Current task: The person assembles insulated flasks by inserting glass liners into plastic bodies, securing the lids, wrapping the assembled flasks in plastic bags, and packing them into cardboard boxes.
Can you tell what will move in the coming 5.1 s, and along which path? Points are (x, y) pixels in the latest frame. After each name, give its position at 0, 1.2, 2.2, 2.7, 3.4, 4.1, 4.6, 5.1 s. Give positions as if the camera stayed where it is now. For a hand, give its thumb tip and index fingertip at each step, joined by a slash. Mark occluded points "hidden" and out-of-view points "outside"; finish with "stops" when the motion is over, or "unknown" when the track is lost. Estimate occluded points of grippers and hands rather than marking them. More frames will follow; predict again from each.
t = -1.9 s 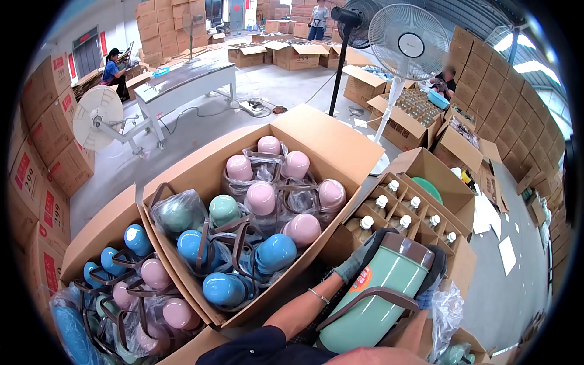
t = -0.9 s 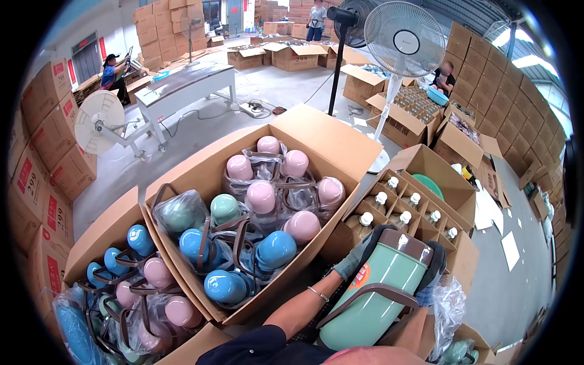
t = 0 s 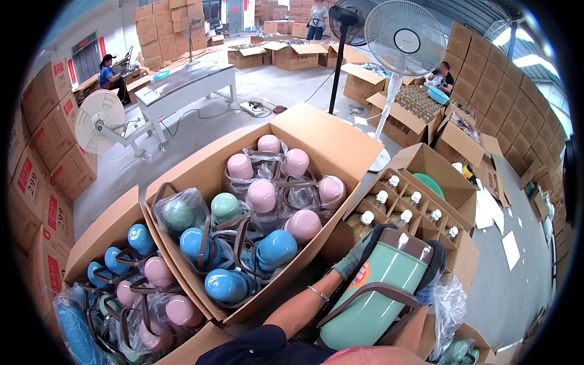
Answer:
green flask body: (374, 297) (375, 291) (384, 276) (384, 276) (384, 276) (388, 294) stops
brown flask base cap: (405, 245) (406, 241) (403, 212) (402, 206) (373, 202) (367, 211) (379, 198) (394, 207)
silver glass liner: hidden hidden hidden hidden (435, 206) (419, 231) hidden hidden
left hand: (384, 234)/(393, 227) (392, 220)/(405, 223) (398, 205)/(393, 199) (394, 204)/(389, 197) (398, 225)/(401, 220) (387, 233)/(394, 220) (367, 206)/(368, 196) (382, 206)/(375, 198)
right hand: (435, 250)/(427, 246) (425, 245)/(425, 238) (406, 221)/(412, 208) (401, 217)/(404, 209) (441, 208)/(454, 192) (440, 240)/(443, 222) (420, 246)/(410, 240) (441, 246)/(426, 248)

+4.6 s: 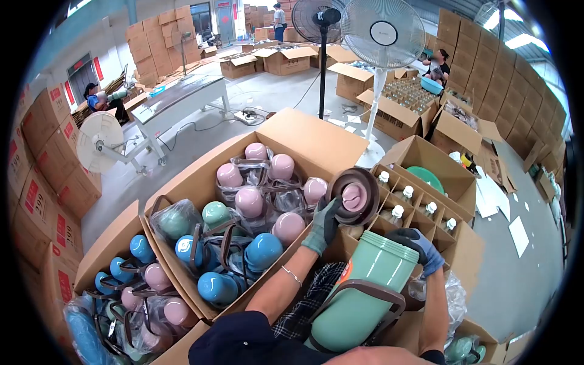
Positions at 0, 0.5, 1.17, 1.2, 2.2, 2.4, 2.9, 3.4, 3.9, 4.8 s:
green flask body: (367, 290) (366, 289) (376, 286) (376, 286) (369, 299) (366, 295) (362, 316) (358, 327) (350, 329) (372, 322)
brown flask base cap: (353, 196) (368, 203) (400, 203) (405, 213) (393, 252) (392, 247) (409, 275) (402, 288) (397, 292) (404, 285)
left hand: (341, 204)/(343, 195) (354, 203)/(347, 196) (385, 223)/(387, 192) (391, 230)/(398, 198) (371, 232)/(372, 226) (372, 234)/(371, 221) (358, 271)/(361, 266) (345, 302)/(352, 285) (334, 303)/(345, 289) (352, 328)/(353, 297)
right hand: (398, 243)/(388, 237) (424, 241)/(408, 244) (425, 240)/(419, 228) (433, 238)/(422, 225) (418, 229)/(405, 235) (409, 224)/(398, 232) (405, 292)/(423, 270) (414, 280)/(417, 276) (422, 290)/(413, 275) (405, 275)/(414, 264)

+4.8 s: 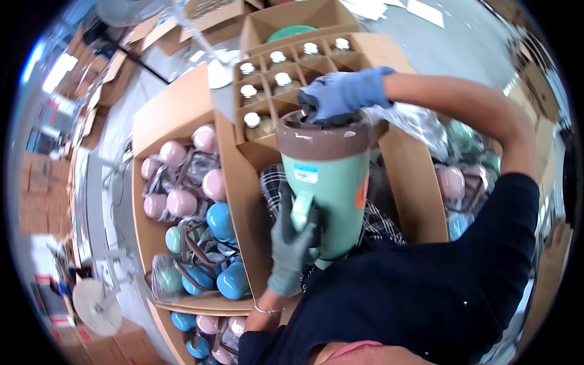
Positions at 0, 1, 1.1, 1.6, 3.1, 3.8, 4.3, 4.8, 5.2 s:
green flask body: (328, 196) (323, 176) (318, 173) (320, 180) (269, 186) (157, 247) (157, 241) (161, 236) (161, 236)
brown flask base cap: (324, 135) (314, 112) (308, 111) (296, 107) hidden hidden hidden hidden hidden
clear plastic bag: (415, 123) (376, 89) (349, 73) (293, 109) (242, 188) (159, 260) (148, 235) (157, 224) hidden
pink flask body: (156, 206) (156, 206) (156, 206) (156, 206) (156, 206) (156, 206) (156, 206) (154, 180) (142, 203)
clear plastic bag: hidden hidden hidden hidden hidden hidden (146, 225) (156, 193) (124, 215)
left hand: (315, 219)/(291, 190) (279, 95)/(294, 92) (257, 96)/(276, 90) (246, 166)/(253, 159) (256, 235)/(248, 224) (157, 290)/(152, 292) (138, 244)/(128, 248) (143, 185)/(145, 188) (137, 251)/(124, 231)
right hand: (311, 127)/(314, 109) (350, 56)/(339, 51) (367, 68)/(349, 60) (378, 235)/(371, 227) (382, 250)/(372, 242) (137, 252)/(133, 248) (177, 224)/(164, 221) (197, 179)/(191, 161) (190, 146)/(187, 150)

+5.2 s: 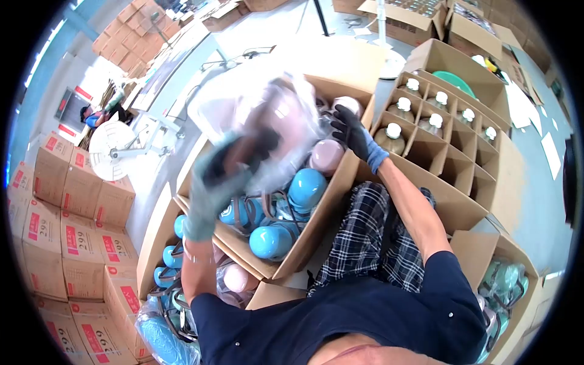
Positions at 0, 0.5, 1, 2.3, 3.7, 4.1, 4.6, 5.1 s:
pink flask body: (274, 123) (415, 208) (432, 220) (445, 178) (453, 206) (437, 222) (439, 220) (437, 237)
brown flask base cap: hidden (440, 153) (477, 163) (460, 104) (413, 96) (419, 130) (473, 162) (484, 186)
silver glass liner: hidden (488, 137) (488, 137) (488, 137) (476, 120) hidden hidden hidden
clear plastic bag: (260, 123) (441, 166) (439, 139) (474, 179) stops
left hand: (249, 172)/(244, 137) (391, 304)/(429, 279) (419, 202)/(428, 180) (442, 96)/(438, 93) (435, 124)/(445, 124) (403, 147)/(414, 143) (463, 184)/(474, 143) (435, 159)/(445, 166)
right hand: (345, 111)/(334, 109) (444, 171)/(438, 157) (429, 188)/(436, 162) (463, 110)/(472, 97) (499, 137)/(510, 101) (471, 164)/(461, 154) (481, 162)/(481, 144) (482, 216)/(495, 187)

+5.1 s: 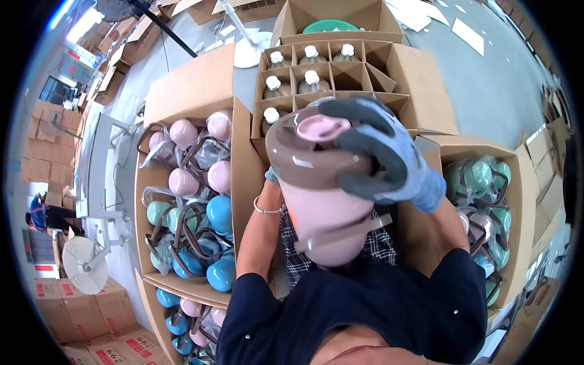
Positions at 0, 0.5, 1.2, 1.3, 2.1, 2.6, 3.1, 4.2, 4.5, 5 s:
pink flask body: (328, 212) (332, 227) (316, 264) (316, 262) (313, 203) (325, 199) (342, 186) (502, 171) (512, 183) (466, 186)
brown flask base cap: (319, 146) (331, 163) (315, 215) (317, 211) (309, 131) (313, 126) hidden hidden hidden hidden
clear plastic bag: (263, 168) (263, 168) (263, 168) (263, 168) (263, 168) (295, 135) (323, 136) (499, 169) (505, 178) (459, 195)
left hand: (296, 130)/(316, 127) (302, 220)/(291, 188) (272, 232)/(280, 223) (275, 232)/(282, 224) (258, 171)/(280, 171) (251, 187)/(260, 175) (307, 217)/(307, 204) (508, 71)/(511, 67) (532, 142)/(530, 130) (469, 197)/(467, 178)
right hand: (343, 179)/(339, 137) (338, 162)/(332, 138) (348, 195)/(291, 183) (349, 188)/(291, 181) (324, 100)/(324, 97) (375, 198)/(363, 187) (422, 291)/(412, 271) (521, 185)/(520, 166) (496, 198)/(496, 175) (503, 177)/(504, 170)

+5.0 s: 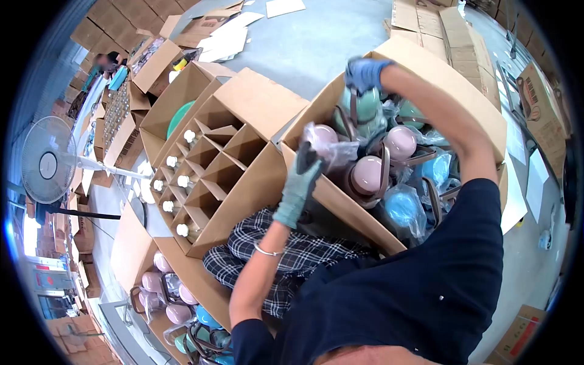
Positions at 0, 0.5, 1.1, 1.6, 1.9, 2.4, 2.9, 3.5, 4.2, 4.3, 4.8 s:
pink flask body: (324, 146) (321, 159) (321, 159) hidden hidden hidden hidden hidden hidden hidden hidden
clear plastic bag: (336, 153) (322, 143) stops
green flask body: (363, 105) (313, 166) (239, 252) (266, 232) (241, 247) (227, 249) (219, 235) (219, 235) (219, 235) (228, 240) (244, 246)
brown flask base cap: hidden hidden (166, 250) (197, 216) (167, 231) (150, 228) (145, 197) (159, 190) (131, 237) (142, 247) (143, 255)
silver glass liner: (190, 138) (190, 138) (190, 138) (190, 138) (190, 138) (190, 138) (190, 138) (189, 144) (123, 205) (140, 212) hidden
clear plastic bag: (370, 128) (287, 167) (187, 218) (166, 230) (201, 260) stops

